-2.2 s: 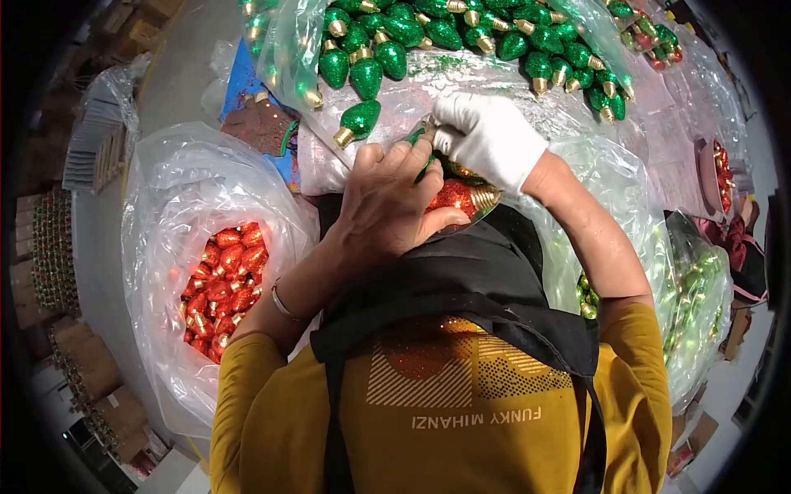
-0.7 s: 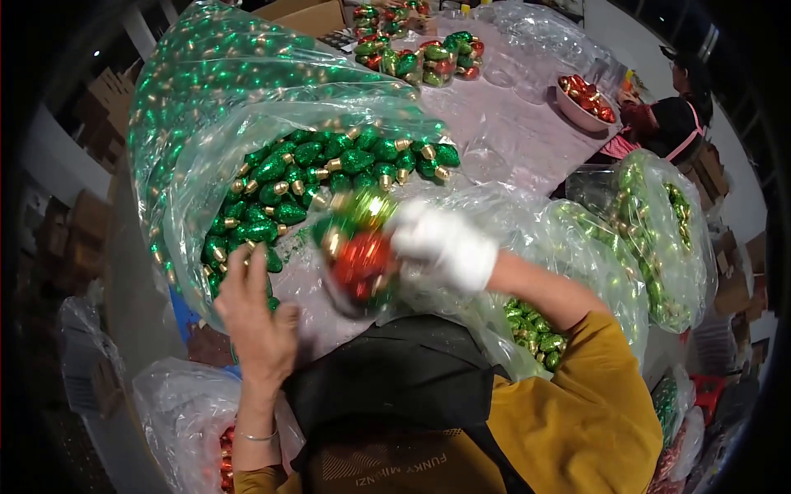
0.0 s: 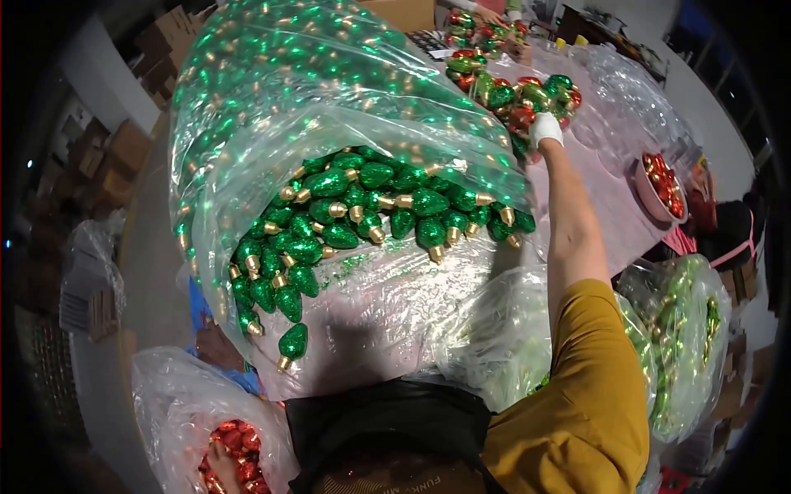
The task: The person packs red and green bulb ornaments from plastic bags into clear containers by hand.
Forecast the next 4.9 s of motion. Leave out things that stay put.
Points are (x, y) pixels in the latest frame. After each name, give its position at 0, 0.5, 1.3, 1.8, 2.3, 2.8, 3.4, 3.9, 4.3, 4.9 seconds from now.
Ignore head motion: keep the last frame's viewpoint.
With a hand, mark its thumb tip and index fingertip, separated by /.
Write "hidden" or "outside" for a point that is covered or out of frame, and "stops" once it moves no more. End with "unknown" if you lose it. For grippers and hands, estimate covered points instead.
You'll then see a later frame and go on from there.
clear plastic container: (564, 242) (558, 228) (364, 337) (358, 340) (358, 340) (358, 340) (358, 340) (358, 340) (358, 340) (365, 355)
dark green bulb ornament: (293, 343) (293, 343) (293, 343) (294, 347) (294, 350) (300, 348) (340, 336) (362, 350) (361, 339) (361, 339)
red glitter bulb ornament: hidden hidden (203, 428) hidden hidden hidden (326, 329) (358, 339) (343, 398) (357, 385)
lime green bulb ornament: hidden hidden hidden hidden hidden hidden (513, 343) (351, 369) (344, 364) (336, 358)
left hand: (215, 443)/(210, 441) (260, 442)/(240, 429) (208, 440)/(202, 429) (301, 336)/(289, 322) (284, 352)/(286, 339) (290, 360)/(298, 334) (339, 335)/(334, 299) (360, 315)/(358, 301) (341, 337)/(330, 321) (331, 366)/(338, 356)
right hand: (531, 114)/(535, 111) (571, 204)/(576, 202) (376, 362)/(374, 356) (498, 359)/(500, 356) (512, 377)/(512, 371) (525, 382)/(524, 379) (492, 350)/(508, 323) (394, 336)/(394, 312) (378, 394)/(384, 375) (357, 397)/(352, 355)

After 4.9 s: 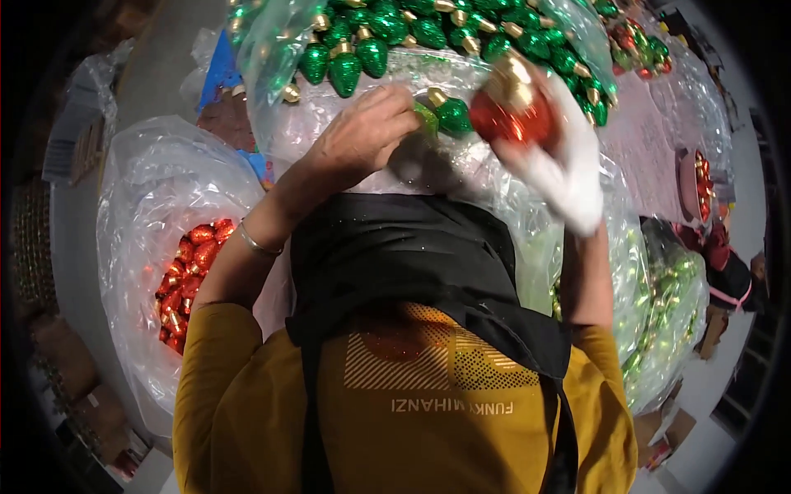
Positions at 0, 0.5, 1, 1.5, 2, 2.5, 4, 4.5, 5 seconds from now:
clear plastic container: (426, 151) (432, 161) (429, 156) (441, 153) (444, 153) (426, 143) (406, 139) stops
red glitter bulb ornament: (509, 114) (454, 172) (430, 170) (452, 175) (434, 146) stops
lime green bulb ornament: (423, 120) (416, 140) (420, 133) (415, 132) stops
red glitter bulb ornament: hidden hidden hidden hidden hidden hidden hidden (193, 241) (444, 97)
lime green bulb ornament: hidden hidden hidden hidden hidden hidden hidden (488, 168) (467, 154)
left hand: (402, 136)/(420, 122) (391, 146)/(409, 137) (395, 139)/(413, 127) (407, 142)/(413, 127) (409, 146)/(414, 133) (383, 144)/(390, 131) (221, 269)/(210, 258) (206, 244)/(181, 226) (432, 117)/(434, 76)
right hand: (480, 144)/(481, 99) (446, 170)/(439, 153) (434, 178)/(435, 164) (433, 161)/(437, 148) (461, 153)/(469, 143) (477, 157)/(471, 140) (485, 199)/(485, 191) (473, 170)/(468, 148) (459, 157)/(454, 142)

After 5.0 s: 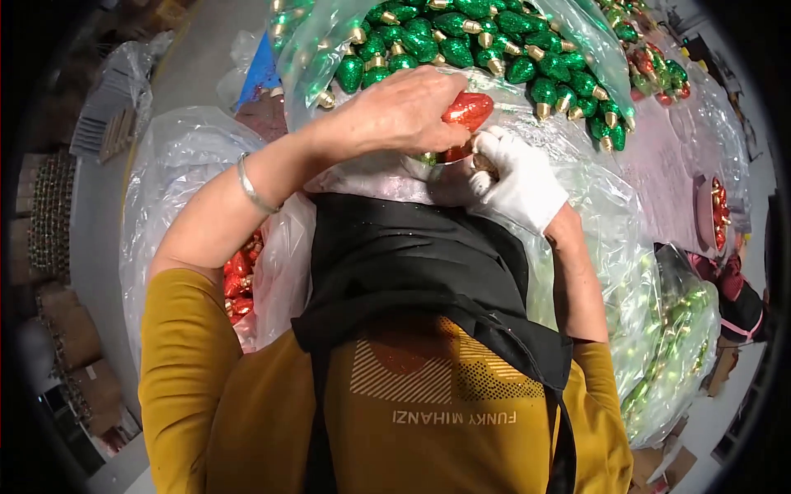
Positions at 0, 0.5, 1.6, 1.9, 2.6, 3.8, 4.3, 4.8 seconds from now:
clear plastic container: (438, 154) (438, 154) (414, 153) (421, 147) (422, 144) (413, 143) (430, 146) (403, 150)
red glitter bulb ornament: (467, 111) (443, 148) (439, 135) (438, 132) hidden (395, 121) (434, 114) (414, 116)
lime green bulb ornament: (484, 167) (489, 192) (457, 119) (450, 84) (438, 131) hidden hidden (414, 141)
dark green bulb ornament: hidden hidden hidden hidden hidden (412, 118) (365, 141) (365, 141)
left hand: (455, 128)/(459, 91) (420, 135)/(422, 125) (420, 123)/(420, 119) (421, 125)/(423, 118) (407, 112)/(411, 107) (379, 92)/(380, 74) (426, 119)/(436, 90) (412, 149)/(444, 126)
right hand: (478, 169)/(473, 154) (468, 165)/(468, 163) (449, 68)/(451, 56) (463, 34)/(470, 28) (426, 96)/(425, 95) (433, 125)/(421, 93) (459, 140)/(460, 127) (603, 287)/(608, 290)

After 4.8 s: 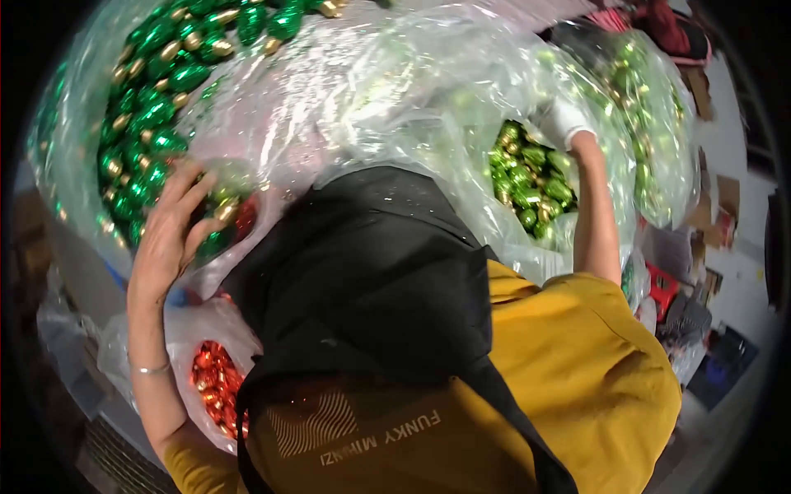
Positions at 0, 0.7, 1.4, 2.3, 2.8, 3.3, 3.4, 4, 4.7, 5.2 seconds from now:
clear plastic container: (222, 210) (211, 213) (211, 213) (211, 213) (211, 213) (220, 205) (222, 206) (215, 204) (208, 196) (217, 188)
red glitter bulb ornament: hidden hidden hidden (142, 239) (212, 214) (213, 229) (212, 225) (214, 215) (209, 209) (215, 203)
lime green bulb ornament: hidden hidden hidden (301, 33) (319, 49) (194, 213) (195, 200) hidden hidden (159, 197)
dark green bulb ornament: hidden hidden hidden hidden (273, 28) (151, 216) (157, 213) (167, 204) (162, 199) hidden
left hand: (215, 217)/(214, 172) (124, 301)/(113, 289) (266, 355)/(257, 344) (158, 267)/(120, 247) (235, 248)/(200, 219) (237, 259)/(212, 235) (235, 259)/(211, 235) (228, 245)/(209, 223) (220, 244)/(208, 220) (229, 241)/(215, 214)
right hand: (525, 119)/(533, 116) (497, 152)/(502, 145) (489, 112)/(492, 112) (301, 43)/(308, 20) (263, 25)/(272, 12) (142, 233)/(133, 191) (152, 232)/(148, 189) (168, 220)/(156, 190) (199, 202)/(190, 186) (110, 172)/(126, 167)

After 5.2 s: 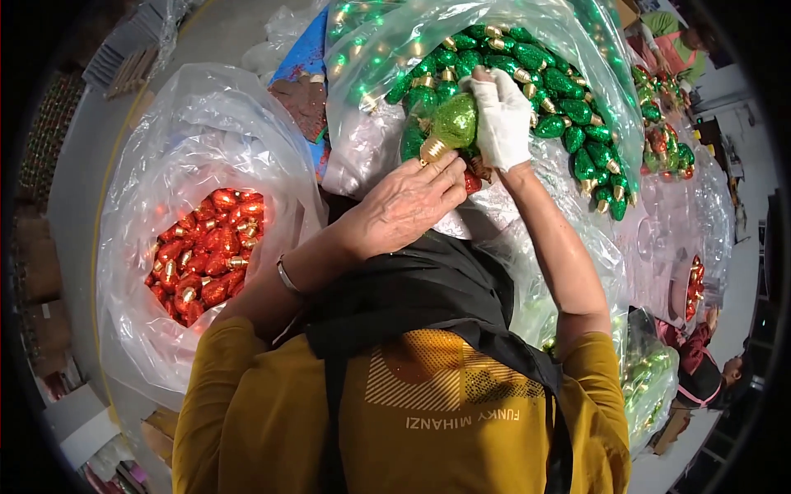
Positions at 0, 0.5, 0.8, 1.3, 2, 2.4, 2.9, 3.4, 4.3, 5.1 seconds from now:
clear plastic container: (442, 163) (439, 168) (447, 167) (445, 166) (425, 146) (521, 181) (681, 184) (656, 148) (681, 166) (681, 166)
clear plastic container: hidden hidden hidden hidden hidden hidden hidden hidden (693, 162) (500, 162)
red glitter bulb ornament: (468, 180) (470, 181) (474, 179) (469, 188) (432, 146) (533, 171) (682, 180) hidden hidden hidden
lime green bulb ornament: (452, 123) (427, 137) (412, 127) (434, 126) (504, 134) (541, 141) (693, 165) hidden hidden hidden
dark green bulb ornament: hidden hidden hidden (466, 152) (532, 156) (566, 160) (699, 186) hidden hidden hidden
left hand: (437, 201)/(458, 182) (435, 202)/(457, 183) (442, 204)/(462, 185) (450, 203)/(457, 174) (436, 177)/(449, 132) (492, 170)/(525, 133) (458, 153)/(472, 136) (444, 100)/(448, 93) (431, 105)/(433, 98) (258, 240)/(257, 231)
right hand: (471, 71)/(467, 82) (445, 127)/(435, 112) (420, 130)/(417, 110) (470, 119)/(475, 110) (449, 175)/(451, 167) (545, 206)/(547, 197) (681, 198)/(682, 191) (663, 153)/(662, 151) (688, 158)/(689, 158) (601, 209)/(612, 200)

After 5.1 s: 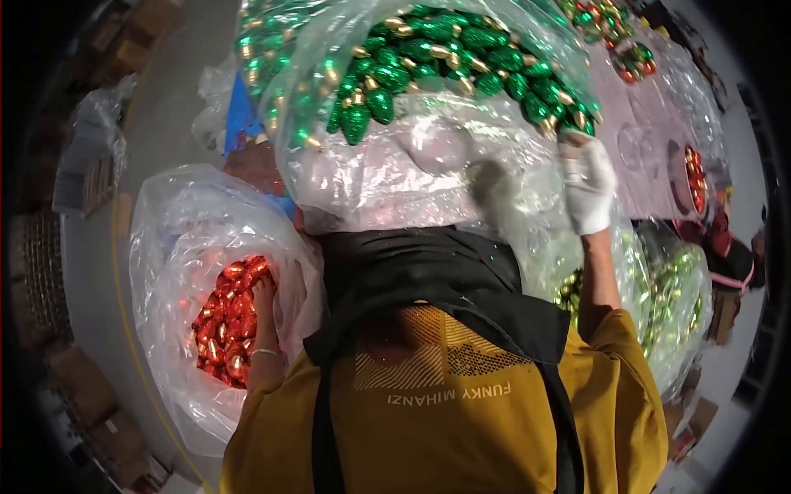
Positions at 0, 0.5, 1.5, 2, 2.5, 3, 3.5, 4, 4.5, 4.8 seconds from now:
clear plastic container: (439, 146) (439, 146) (439, 146) (425, 169) (429, 201) (433, 201) (432, 198) (436, 195) (429, 194) (423, 192)
red glitter bulb ornament: hidden hidden (439, 107) (411, 156) (402, 181) (417, 201) stops
lime green bulb ornament: hidden hidden (470, 88) (438, 210) stops
dark green bulb ornament: hidden hidden hidden (526, 94) (426, 184) (419, 176) (413, 170) (411, 169) (413, 166) (405, 168)
left hand: (271, 291)/(267, 283) (293, 283)/(289, 280) (435, 111)/(435, 76) (411, 188)/(419, 175) (407, 216)/(415, 200) (411, 214)/(419, 202) (410, 224)/(425, 213) (406, 221)/(427, 207) (402, 221)/(432, 206) (400, 225)/(428, 210)
right hand: (557, 151)/(565, 138) (536, 282)/(531, 280) (526, 72)/(532, 48) (529, 101)/(534, 93) (447, 190)/(444, 164) (424, 183)/(421, 175) (436, 177)/(430, 170) (442, 187)/(437, 182) (429, 196)/(423, 191) (433, 197)/(427, 190)

